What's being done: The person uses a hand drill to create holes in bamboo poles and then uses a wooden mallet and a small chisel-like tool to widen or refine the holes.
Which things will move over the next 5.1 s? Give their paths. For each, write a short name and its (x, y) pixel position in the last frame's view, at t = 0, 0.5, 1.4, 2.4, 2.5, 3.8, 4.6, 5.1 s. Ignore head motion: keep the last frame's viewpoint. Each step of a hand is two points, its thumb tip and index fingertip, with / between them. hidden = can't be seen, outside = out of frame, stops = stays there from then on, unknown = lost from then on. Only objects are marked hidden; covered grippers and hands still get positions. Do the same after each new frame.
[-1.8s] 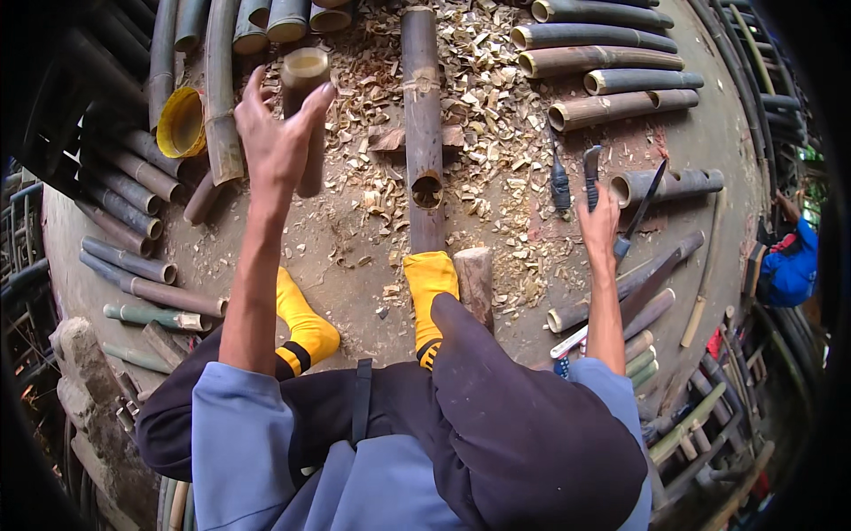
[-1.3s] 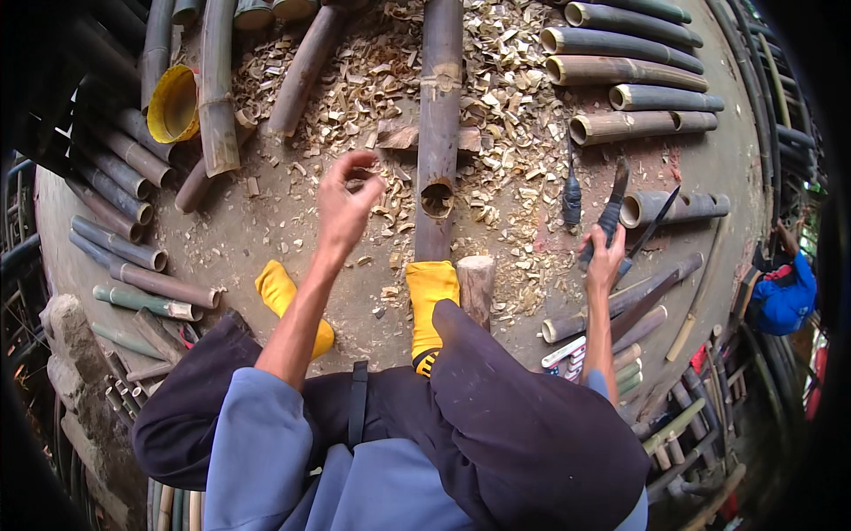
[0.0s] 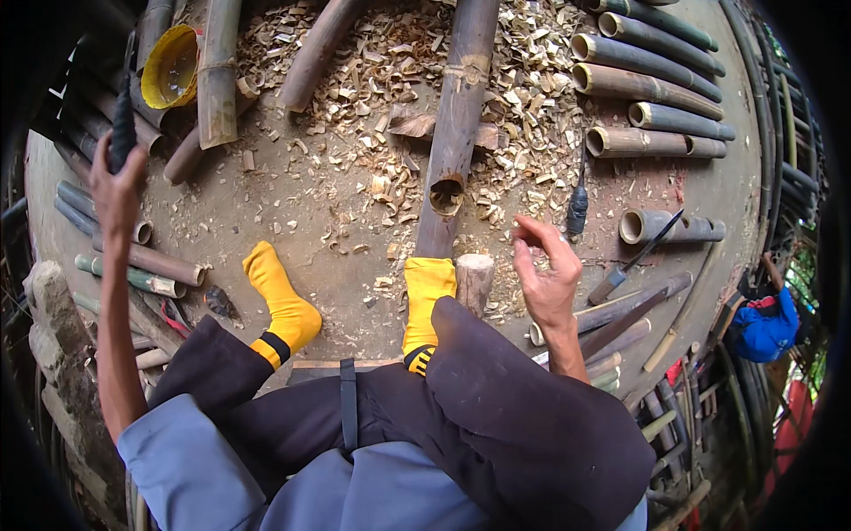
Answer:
curved knife with black wrapped handle: (124, 113) (400, 253) (430, 166) (410, 180) (400, 187) (416, 266) (498, 205) (443, 249)
left hand: (139, 147)/(126, 132) (370, 290)/(367, 256) (370, 155)/(378, 146) (363, 173)/(373, 163) (361, 178)/(370, 166) (404, 310)/(389, 284) (490, 194)/(512, 195) (452, 242)/(454, 264)
right hand: (519, 245)/(522, 216) (389, 269)/(372, 252) (411, 183)/(418, 144) (393, 204)/(390, 171) (390, 209)/(384, 177) (411, 275)/(404, 264) (537, 219)/(501, 200) (447, 298)/(455, 250)

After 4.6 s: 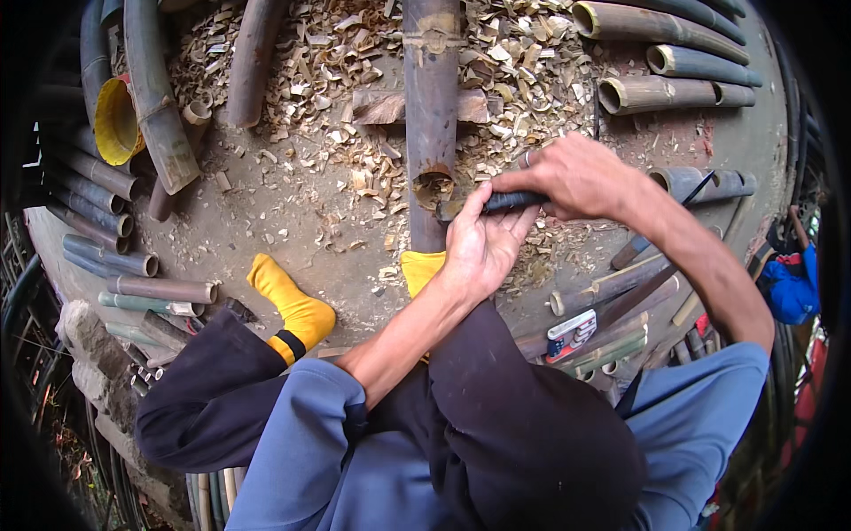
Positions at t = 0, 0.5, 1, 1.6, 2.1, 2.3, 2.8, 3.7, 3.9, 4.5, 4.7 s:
short brown bamboo tube: (254, 58) (254, 58) (254, 58) (254, 58) (254, 58) (254, 58) (253, 42) (410, 278) (427, 262) (468, 211) (458, 281)
curved knife with black wrapped handle: (489, 203) (435, 249) (411, 210) (378, 253) (412, 252) (567, 241) (624, 194) (618, 213) stops
left hand: (484, 179)/(512, 174) (449, 232)/(456, 253) (367, 265)/(359, 220) (359, 297)/(350, 270) (428, 294)/(408, 264) (493, 315)/(495, 262) (286, 97)/(244, 78) (383, 166)/(409, 144) (423, 182)/(421, 143) (483, 271)/(492, 166) (471, 298)/(480, 234)
right hand: (543, 200)/(499, 182) (451, 290)/(454, 239) (421, 264)/(419, 201) (382, 252)/(370, 239) (448, 309)/(462, 263) (541, 249)/(565, 208) (606, 204)/(631, 190) (449, 316)/(430, 270) (448, 313)/(442, 270) (427, 205)/(443, 164) (434, 213)/(444, 170)

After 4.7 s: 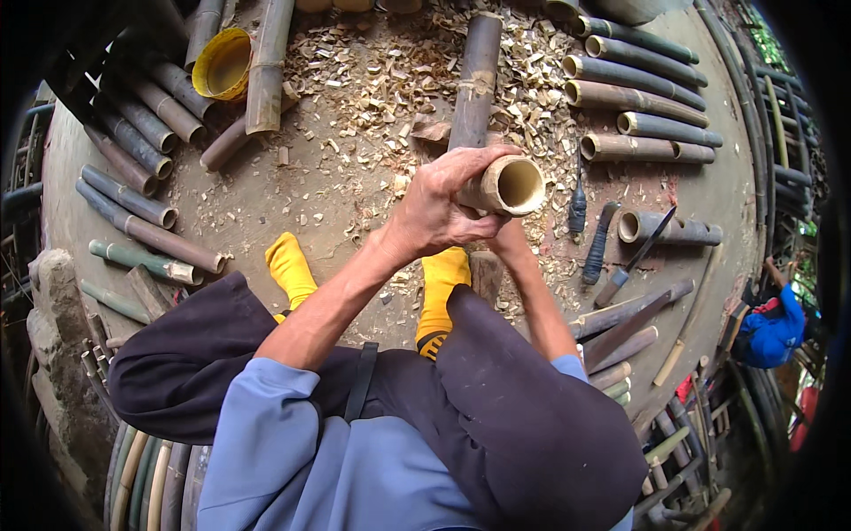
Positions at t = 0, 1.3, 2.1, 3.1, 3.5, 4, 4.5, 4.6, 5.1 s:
short brown bamboo tube: (497, 189) (525, 201) (526, 200) (500, 217) (523, 224) (350, 115) stops
black-handled chisel: (577, 199) (577, 199) (577, 199) (577, 199) (579, 198) (582, 197) (506, 134) (508, 143) (526, 170)
wooden mallet: (485, 277) hidden (615, 251) (533, 275) (497, 284) (497, 284) (482, 291) (473, 289) (499, 314)
left hand: (502, 216)/(514, 150) (577, 217)/(575, 185) (565, 215)/(571, 178) (505, 219)/(508, 184) (519, 226)/(510, 175) (452, 165)/(467, 132) (517, 160)/(525, 135) (519, 167)/(524, 138) (532, 193)/(543, 165)
right hand: (466, 191)/(478, 161) (594, 271)/(613, 246) (567, 303)/(624, 264) (511, 188)/(491, 199) (591, 212)/(588, 176) (576, 209)/(592, 202) (477, 293)/(512, 264) (456, 308)/(494, 277) (491, 326)/(506, 297)

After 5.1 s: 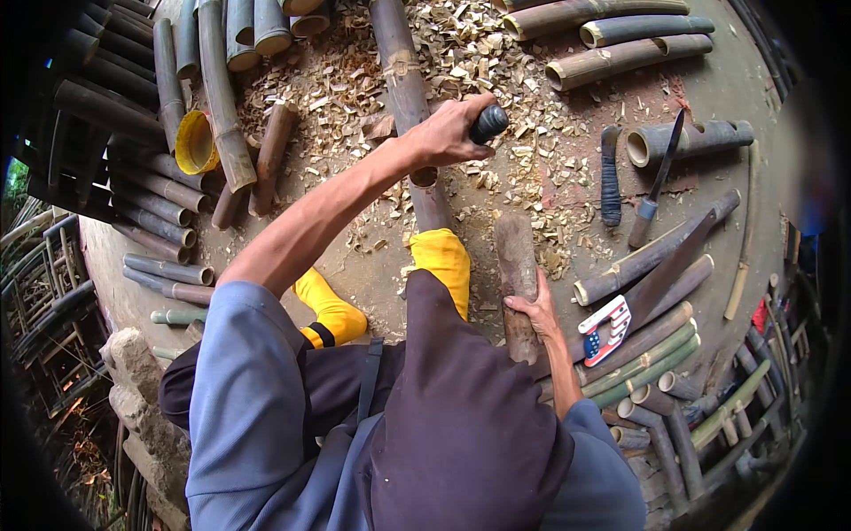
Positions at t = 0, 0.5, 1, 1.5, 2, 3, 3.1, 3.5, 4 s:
black-handled chisel: (476, 130) (488, 149) (447, 145) (422, 154) (437, 159) (465, 168) (469, 169) (441, 170) (385, 162)
wooden mallet: (519, 283) (574, 192) (513, 158) (484, 105) (437, 166) (528, 179) (544, 177) (518, 145) (404, 95)
left hand: (493, 151)/(493, 117) (491, 169)/(494, 145) (460, 170)/(463, 153) (432, 173)/(432, 153) (411, 183)/(403, 132) (489, 177)/(484, 151) (483, 179)/(478, 153) (460, 182)/(454, 165) (411, 165)/(404, 151)
right hand: (509, 299)/(526, 262) (532, 224)/(582, 165) (508, 217)/(558, 116) (493, 205)/(569, 90) (470, 208)/(437, 115) (527, 226)/(573, 140) (537, 231)/(597, 141) (516, 228)/(570, 121) (452, 184)/(453, 63)

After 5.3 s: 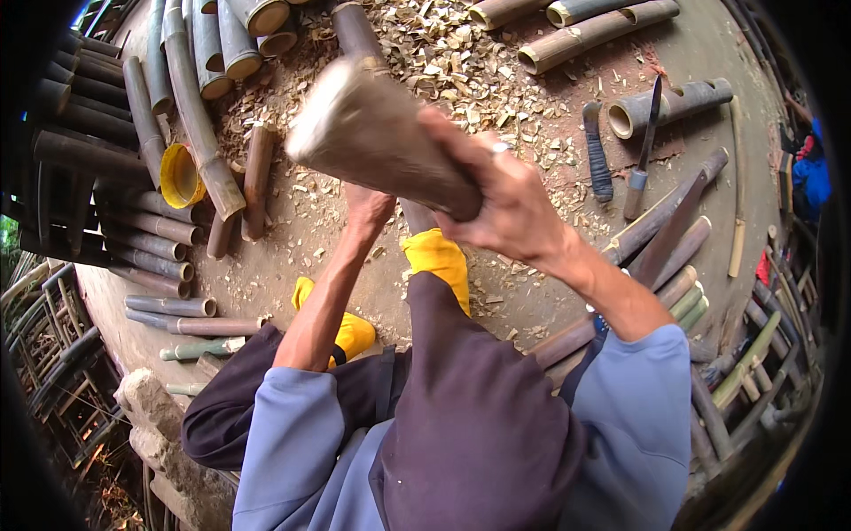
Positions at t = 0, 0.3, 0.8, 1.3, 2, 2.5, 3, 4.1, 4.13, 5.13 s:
black-handled chisel: hidden (343, 169) (340, 174) (337, 180) (351, 179) (381, 164) (414, 148) (365, 197) (363, 200) (370, 182)
wooden mallet: (388, 146) (444, 144) (417, 175) (525, 195) (333, 144) (323, 163) (387, 79) (503, 154) (504, 157) (291, 176)
left hand: (412, 161)/(387, 132) (332, 142)/(330, 143) (439, 170)/(421, 139) (342, 160)/(323, 163) (366, 161)/(354, 156) (409, 156)/(397, 137) (439, 148)/(420, 134) (379, 196)/(362, 185) (378, 203)/(360, 191) (400, 184)/(384, 154)
right hand: (453, 213)/(428, 125) (472, 204)/(470, 106) (469, 232)/(456, 144) (518, 246)/(554, 161) (417, 190)/(335, 118) (412, 163)/(303, 135) (429, 175)/(372, 58) (499, 202)/(530, 106) (498, 204)/(528, 109) (392, 204)/(286, 151)

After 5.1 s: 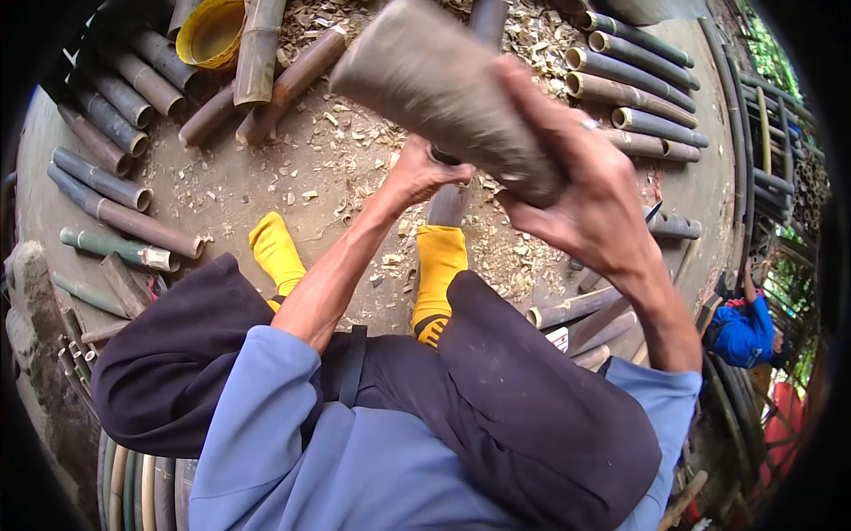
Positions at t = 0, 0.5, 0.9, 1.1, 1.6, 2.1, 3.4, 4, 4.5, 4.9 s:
black-handled chisel: (447, 154) (487, 151) (518, 154) (523, 150) (526, 154) (465, 160) (560, 238) (571, 204) (573, 212) (573, 212)
wooden mallet: (452, 106) (534, 135) (633, 159) (635, 153) (574, 183) (580, 194) (499, 228) (494, 265) stops
long bamboo pole with carved hole: (447, 202) (447, 202) (447, 202) (447, 202) (447, 202) (447, 202) (447, 202) (447, 202) (468, 180) (474, 319)
left hand: (481, 173)/(473, 138) (504, 173)/(497, 152) (525, 172)/(522, 152) (533, 167)/(531, 147) (527, 162)/(531, 146) (489, 163)/(477, 153) (549, 284)/(571, 271) (438, 157)/(419, 125) (450, 204)/(430, 185) (391, 167)/(402, 157)
right hand: (518, 195)/(506, 91) (539, 204)/(578, 104) (580, 201)/(639, 130) (621, 194)/(677, 142) (568, 219)/(614, 156) (561, 239)/(611, 176) (526, 256)/(534, 233) (571, 199)/(583, 198) (481, 311)/(502, 298) (500, 327)/(522, 314)

